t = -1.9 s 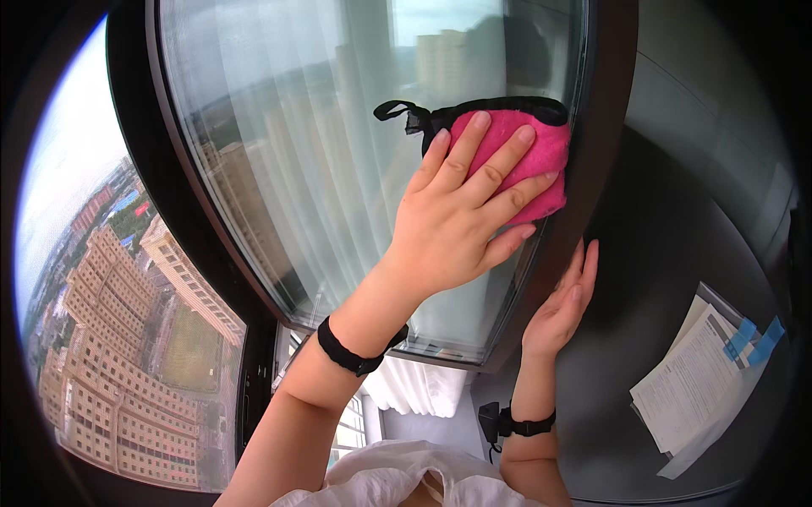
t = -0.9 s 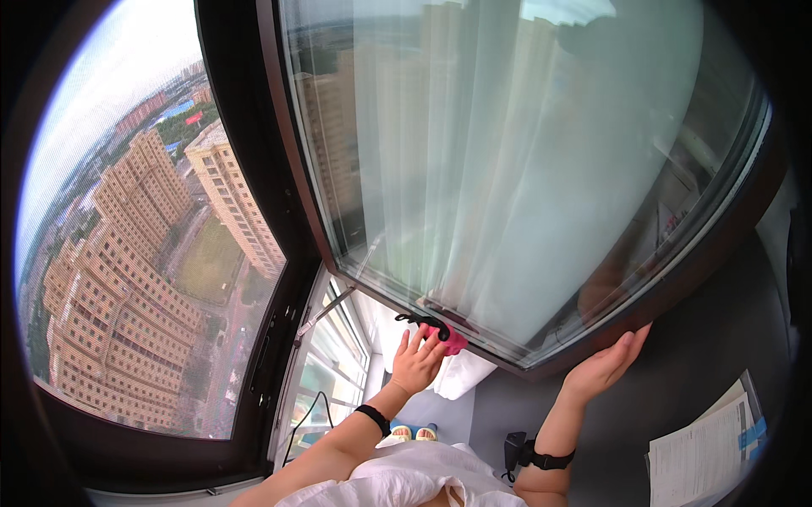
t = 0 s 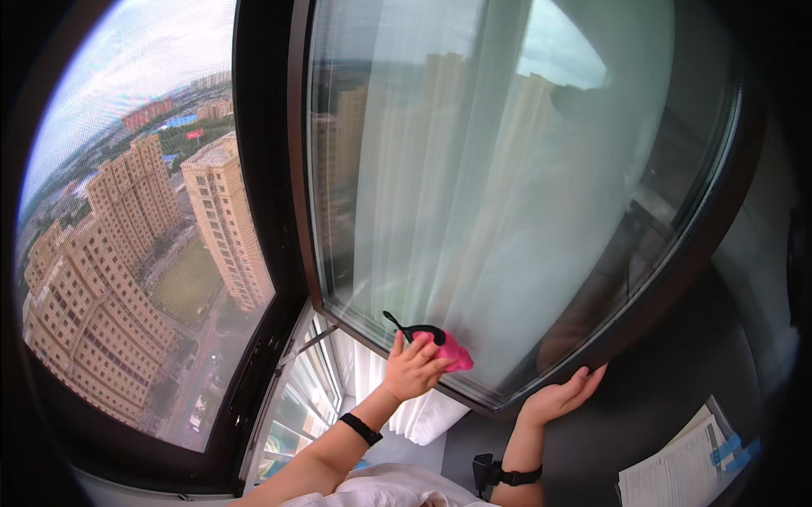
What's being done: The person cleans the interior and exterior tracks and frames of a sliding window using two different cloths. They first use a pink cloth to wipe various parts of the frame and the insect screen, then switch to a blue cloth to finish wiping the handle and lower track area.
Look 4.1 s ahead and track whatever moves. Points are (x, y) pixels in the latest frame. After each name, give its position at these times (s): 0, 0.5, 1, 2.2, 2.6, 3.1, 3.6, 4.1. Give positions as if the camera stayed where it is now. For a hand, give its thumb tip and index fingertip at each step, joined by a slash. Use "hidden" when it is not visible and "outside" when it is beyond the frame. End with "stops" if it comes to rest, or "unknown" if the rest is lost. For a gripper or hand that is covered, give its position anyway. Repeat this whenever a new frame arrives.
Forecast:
pink cloth with black trim: (439, 350) (512, 375) (272, 137) (316, 314) (317, 312) (441, 394) (513, 416) (562, 381)
left hand: (438, 369)/(451, 356) (508, 403)/(520, 390) (284, 153)/(269, 121) (315, 312)/(317, 316) (327, 317)/(324, 313) (443, 395)/(436, 389) (514, 418)/(514, 409) (553, 386)/(559, 378)
right hand: (588, 371)/(604, 351) (583, 372)/(599, 350) (598, 378)/(619, 349) (584, 352)/(581, 333) (587, 359)/(580, 343) (598, 394)/(592, 376) (578, 427)/(583, 416) (530, 401)/(549, 387)

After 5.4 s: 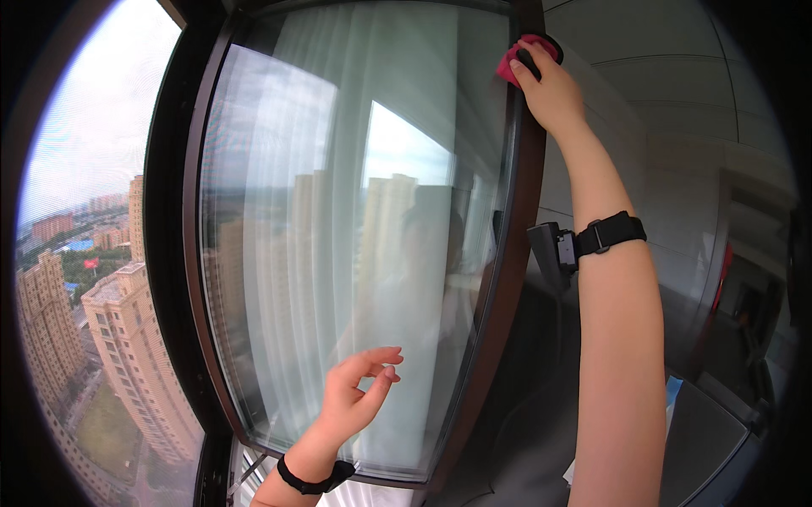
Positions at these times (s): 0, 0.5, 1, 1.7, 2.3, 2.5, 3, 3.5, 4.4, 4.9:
pink cloth with black trim: (527, 60) (516, 262) (384, 436) (136, 295) (195, 214) (196, 185) (206, 159) (201, 298) (201, 341) (226, 383)
left hand: (387, 370)/(395, 354) (407, 386)/(416, 372) (372, 429)/(375, 406) (139, 291)/(133, 294) (193, 225)/(188, 214) (194, 195)/(189, 192) (206, 164)/(203, 154) (201, 303)/(196, 288) (203, 341)/(199, 334) (229, 395)/(222, 379)
right hand: (521, 61)/(523, 45) (509, 290)/(517, 261) (396, 420)/(387, 404) (325, 442)/(318, 432) (351, 432)/(348, 426) (351, 433)/(347, 423) (348, 426)/(346, 418) (314, 453)/(309, 447) (332, 448)/(327, 443) (333, 457)/(327, 453)

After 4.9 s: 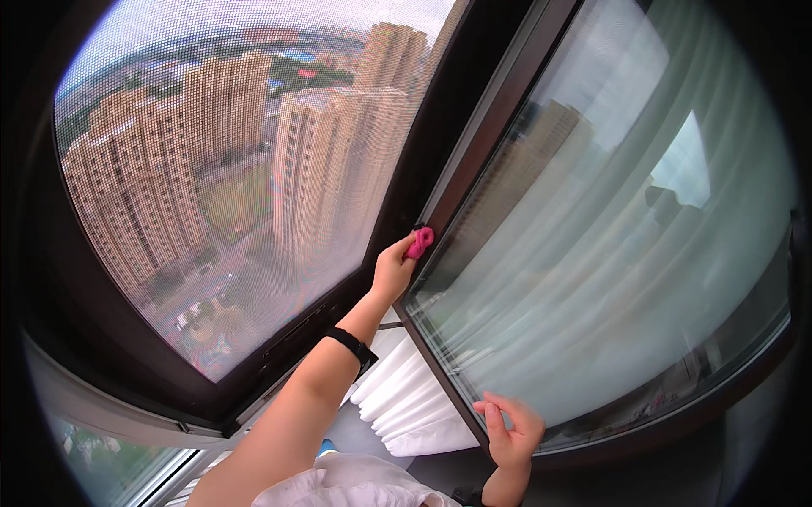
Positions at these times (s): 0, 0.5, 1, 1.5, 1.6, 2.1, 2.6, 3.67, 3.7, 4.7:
pink cloth with black trim: (420, 242) (380, 291) (383, 355) (460, 435) (471, 452) (490, 491) (501, 459) (621, 438) (617, 436) hidden
left hand: (413, 255)/(418, 236) (381, 300)/(383, 298) (375, 344)/(379, 337) (455, 431)/(464, 420) (468, 448)/(478, 438) (488, 486)/(500, 483) (484, 448)/(486, 449) (579, 423)/(587, 425) (580, 420)/(587, 422) (718, 360)/(735, 355)
right hand: (489, 404)/(488, 396) (493, 417)/(492, 410) (508, 436)/(508, 429) (514, 469)/(514, 462) (515, 475)/(515, 469) (499, 495)/(496, 488) (503, 458)/(502, 455) (618, 430)/(625, 421) (609, 433)/(615, 424) unknown

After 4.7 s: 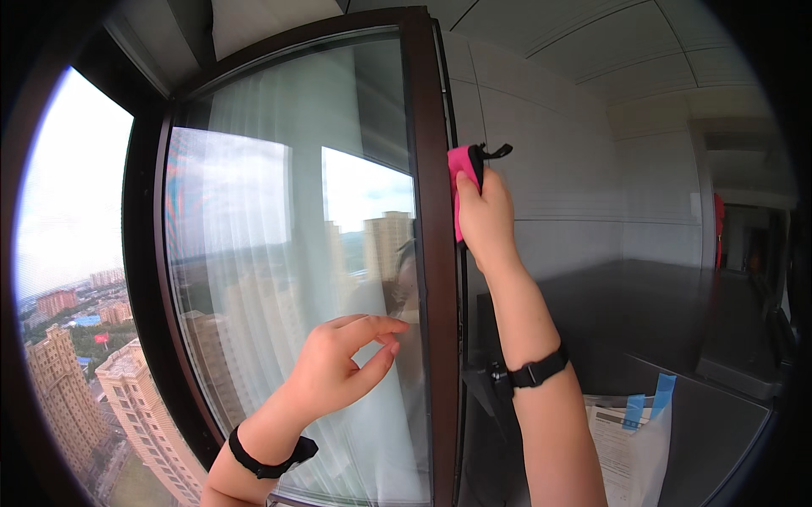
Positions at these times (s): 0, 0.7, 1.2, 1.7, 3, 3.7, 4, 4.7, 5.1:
pink cloth with black trim: (466, 177) (460, 48) outside (317, 23) (250, 52) outside outside (303, 101) (228, 166)
left hand: (387, 350)/(399, 328) (440, 250)/(458, 207) (401, 240)/(427, 209) (265, 68)/(240, 65) (273, 25)/(268, 33) outside/(404, 0) outside (280, 69)/(279, 76) (202, 135)/(210, 139)
right hand: (464, 172)/(463, 167) (456, 34)/(455, 43) outside outside/(316, 8) (382, 34)/(426, 44) (377, 61)/(432, 55) (376, 59)/(429, 54) (325, 47)/(311, 60) (246, 109)/(256, 115)

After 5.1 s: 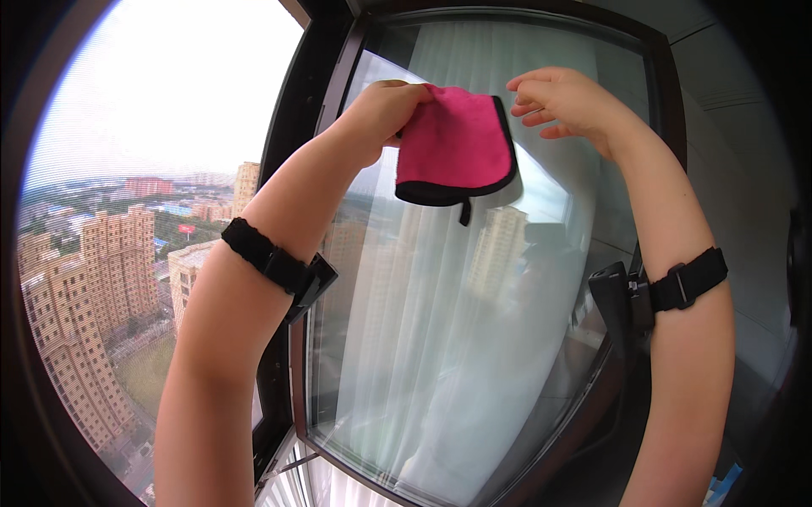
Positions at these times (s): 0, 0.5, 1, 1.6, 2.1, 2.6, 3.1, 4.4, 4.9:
pink cloth with black trim: (454, 146) (323, 129) (337, 108) (328, 100) (324, 128) (320, 157) (335, 97) (302, 378) (305, 423)
left hand: (430, 91)/(431, 99) (325, 114)/(324, 114) (346, 121)/(340, 116) (340, 103)/(332, 95) (335, 146)/(340, 140) (325, 158)/(327, 158) (335, 88)/(337, 91) (305, 380)/(304, 383) (306, 419)/(311, 417)
right hand: (518, 91)/(516, 102) (536, 65)/(549, 32) (505, 91)/(517, 38) (501, 74)/(535, 57) (569, 137)/(610, 116) (405, 135)/(428, 96) (389, 165)/(410, 123) (405, 139)/(436, 95) (402, 142)/(430, 95)

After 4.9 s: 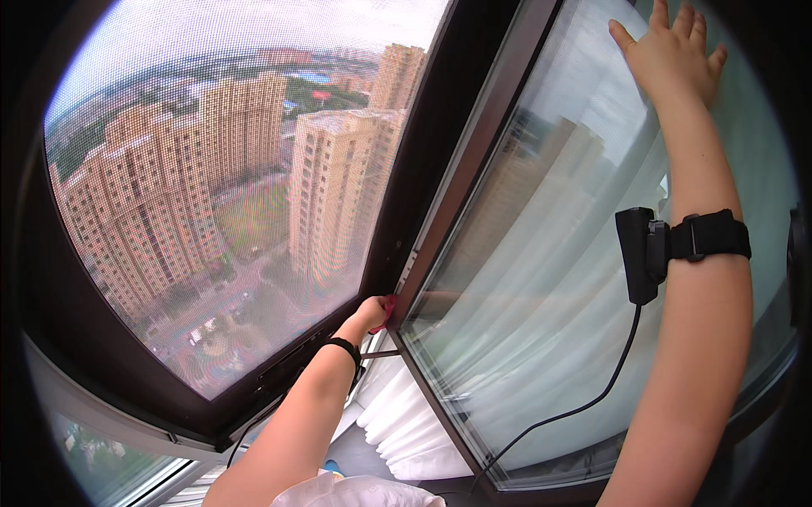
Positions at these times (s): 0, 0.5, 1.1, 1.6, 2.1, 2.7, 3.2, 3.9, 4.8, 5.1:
pink cloth with black trim: (384, 312) (354, 333) (311, 402) (357, 329) (294, 325) (153, 389) (122, 376) hidden hidden hidden
left hand: (388, 308)/(394, 308) (336, 332)/(344, 311) (283, 400)/(292, 396) (287, 426)/(292, 421) (274, 416)/(273, 401) (133, 487)/(135, 480) unknown
right hand: (628, 28)/outside outside/(650, 2) (316, 390)/(310, 383) (346, 344)/(352, 326) (306, 320)/(305, 310) (164, 436)/(143, 409) (133, 424)/(110, 386) unknown

